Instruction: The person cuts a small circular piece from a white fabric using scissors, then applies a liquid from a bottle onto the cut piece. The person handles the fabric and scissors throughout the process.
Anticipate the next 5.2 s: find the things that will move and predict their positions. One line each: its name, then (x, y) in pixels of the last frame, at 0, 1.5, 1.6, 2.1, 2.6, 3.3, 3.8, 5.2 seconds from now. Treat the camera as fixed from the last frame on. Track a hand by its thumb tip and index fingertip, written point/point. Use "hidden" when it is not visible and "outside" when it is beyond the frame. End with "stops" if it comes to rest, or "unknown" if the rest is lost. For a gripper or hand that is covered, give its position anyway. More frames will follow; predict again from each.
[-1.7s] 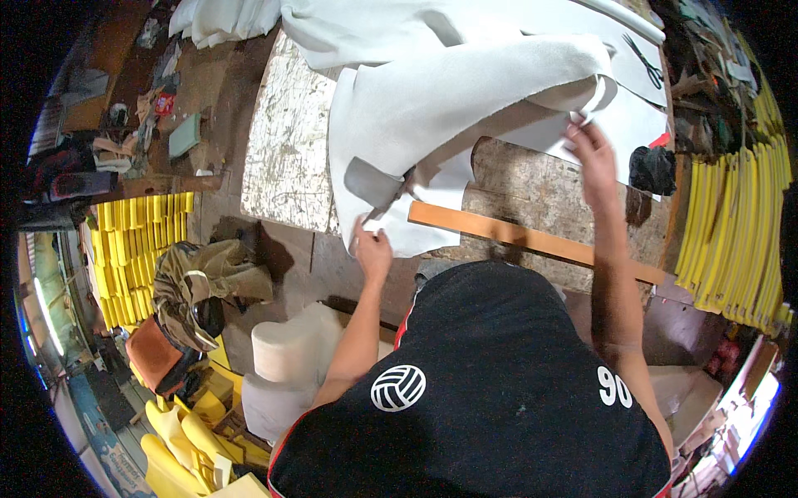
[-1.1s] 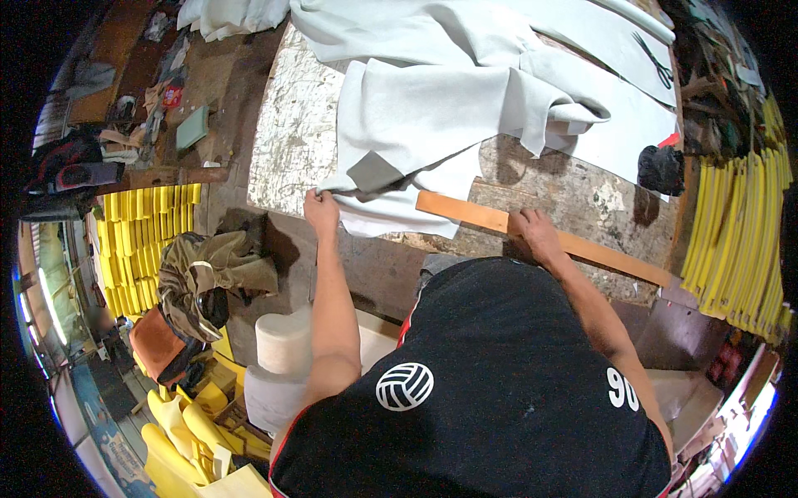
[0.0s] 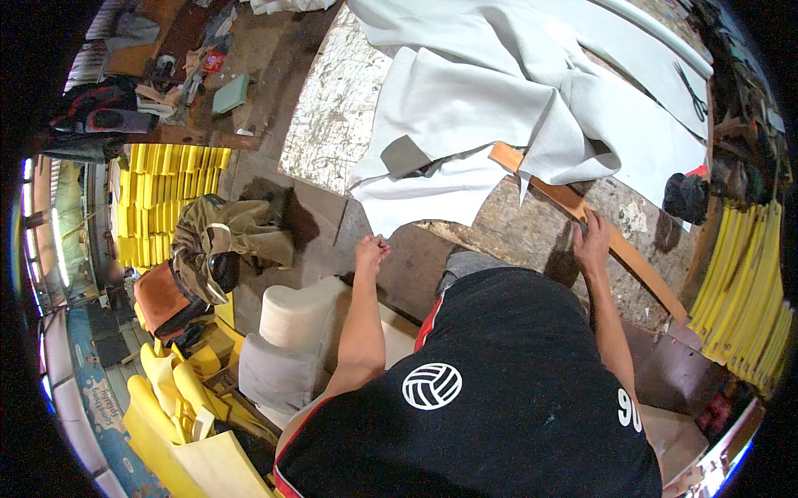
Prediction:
long wooden ruler: (601, 227) (631, 262) stops
small round metal button: hidden hidden (532, 242) (586, 300) (643, 378) (682, 385) (731, 337) (745, 179)
left hand: (380, 235)/(380, 238) (522, 238)/(523, 238) (533, 240)/(534, 240) (588, 300)/(589, 295) (644, 378)/(646, 372) (683, 384)/(684, 383) (731, 338)/(731, 335) (745, 181)/(744, 178)
right hand: (579, 226)/(588, 208) (594, 298)/(594, 293) (592, 320)/(594, 316) (575, 368)/(575, 368) (581, 409)/(577, 409) (605, 433)/(602, 422) (644, 391)/(640, 388) (733, 231)/(731, 230)

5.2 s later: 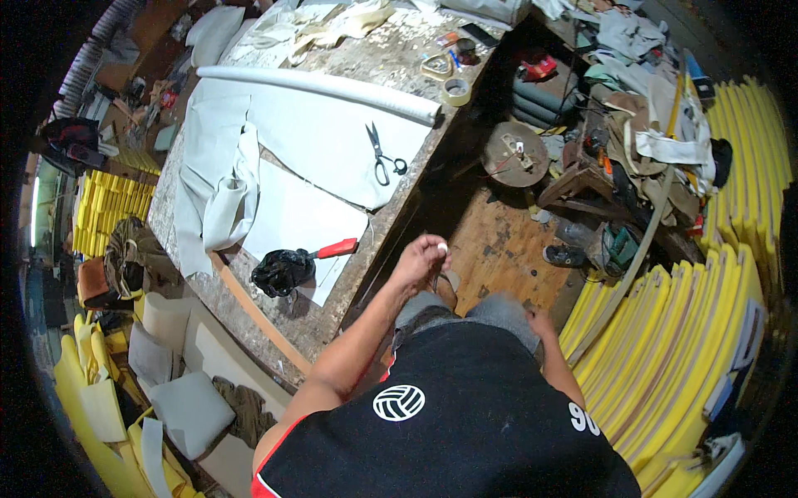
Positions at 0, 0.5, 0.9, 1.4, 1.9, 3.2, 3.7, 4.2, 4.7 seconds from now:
black scissors: (380, 157) (380, 157) (376, 154) (390, 168) (349, 314) (288, 474) (244, 430) (205, 373) (202, 311)
small round metal button: (443, 248) (384, 265) (400, 292) (401, 332) (387, 409) hidden hidden hidden hidden
left hand: (441, 251)/(442, 246) (385, 266)/(383, 262) (401, 295)/(397, 291) (402, 334)/(398, 331) (388, 407)/(386, 406) (298, 468)/(302, 461) (237, 428)/(242, 425) (198, 365)/(206, 363) (204, 299)/(209, 295)
right hand: (523, 313)/(525, 311) (429, 188)/(431, 180) (380, 177)/(384, 156) (396, 180)/(399, 170) (368, 317)/(362, 310) (300, 467)/(296, 461) (256, 429)/(259, 425) (212, 385)/(225, 376) (205, 326)/(220, 328)

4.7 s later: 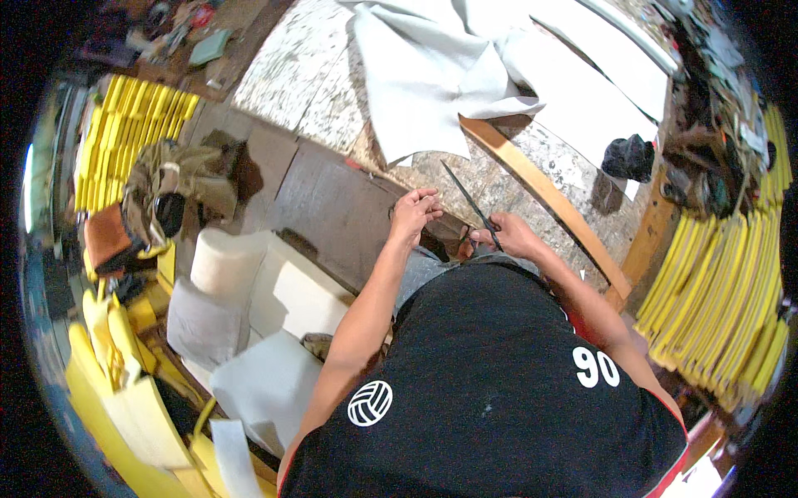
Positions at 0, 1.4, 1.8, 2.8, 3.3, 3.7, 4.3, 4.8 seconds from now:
large white fabric sheet: (443, 68) (443, 68) (445, 57) stops
black scissors: (476, 209) (483, 191) (478, 195) (446, 201) (443, 198) (438, 198) (429, 183) (426, 180)
left hand: (432, 196)/(434, 191) (448, 158)/(452, 152) (454, 156)/(458, 150) (457, 155)/(462, 149) (459, 153)/(463, 146) (439, 156)/(443, 149) stops
right hand: (474, 237)/(489, 239) (475, 215)/(489, 227) (468, 218)/(479, 232) (425, 212)/(426, 233) (424, 204)/(422, 227) (420, 207)/(418, 228) (411, 192)/(405, 208) (410, 183)/(402, 206)

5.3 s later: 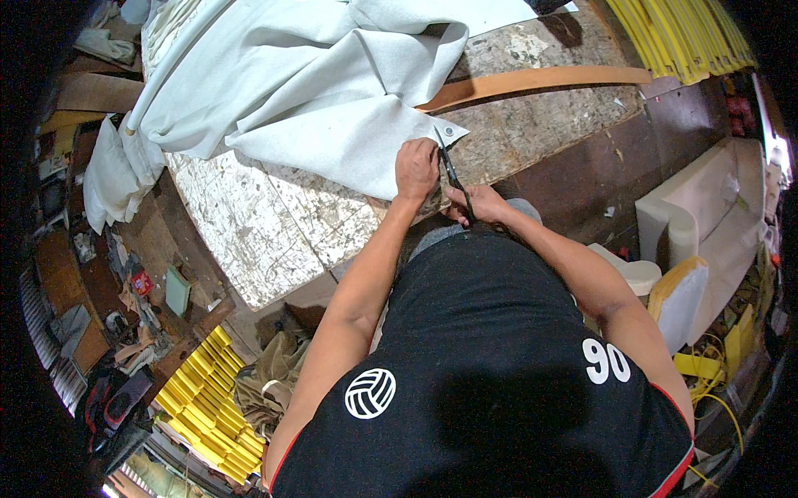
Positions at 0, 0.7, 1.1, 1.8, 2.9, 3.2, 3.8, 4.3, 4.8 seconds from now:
black scissors: (453, 174) (449, 173) (449, 168) (484, 163) (496, 179) (494, 177) (495, 176) (499, 174) (509, 176)
small round metal button: (449, 131) (449, 131) (449, 131) (451, 137) (463, 137) (464, 138) (464, 139) (464, 140) (467, 146)
left hand: (436, 151)/(434, 147) (436, 151)/(434, 150) (440, 155)/(437, 152) (443, 152)/(440, 138) (462, 167)/(463, 148) stops
right hand: (446, 192)/(461, 216) (441, 186)/(452, 209) (439, 181)/(453, 202) (477, 187)/(489, 197) (495, 202)/(514, 212) (492, 200)/(508, 208) (496, 200)/(514, 208) (497, 196)/(516, 201) (512, 201)/(534, 205)

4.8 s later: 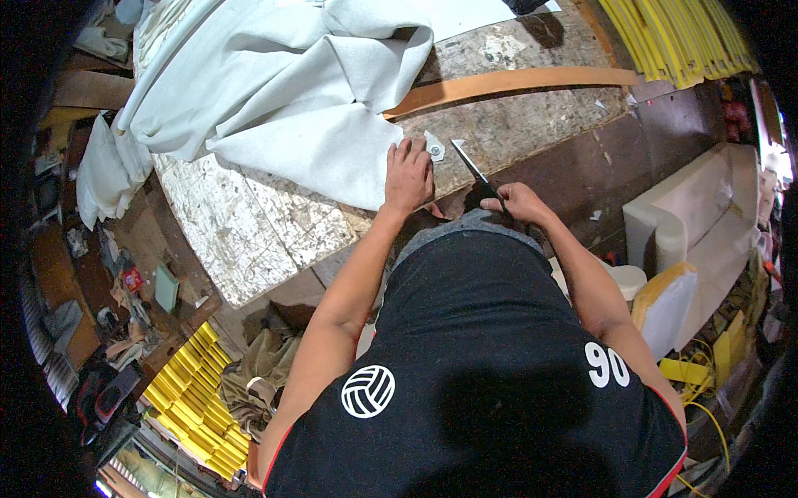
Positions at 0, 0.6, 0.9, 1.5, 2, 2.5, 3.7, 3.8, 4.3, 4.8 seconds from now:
left hand: (430, 168)/(427, 155) (437, 183)/(433, 161) (434, 180)/(432, 161) unknown
right hand: (483, 205)/(507, 210) (487, 208)/(509, 210) (485, 207)/(509, 210) (486, 204)/(507, 207) (488, 201)/(510, 198) stops

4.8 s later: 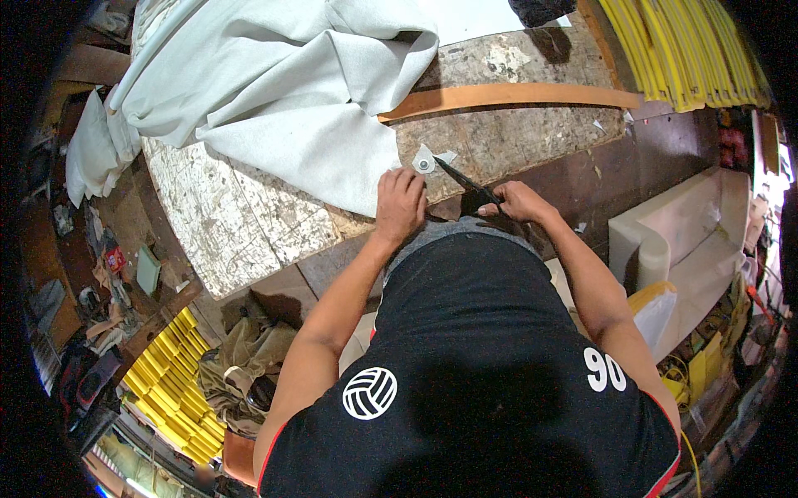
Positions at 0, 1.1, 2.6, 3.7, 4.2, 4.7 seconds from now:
right hand: (482, 214)/(502, 209) (482, 212)/(502, 204) (468, 211)/(482, 200) (471, 212)/(486, 201) (473, 216)/(491, 205) (473, 217)/(491, 206)

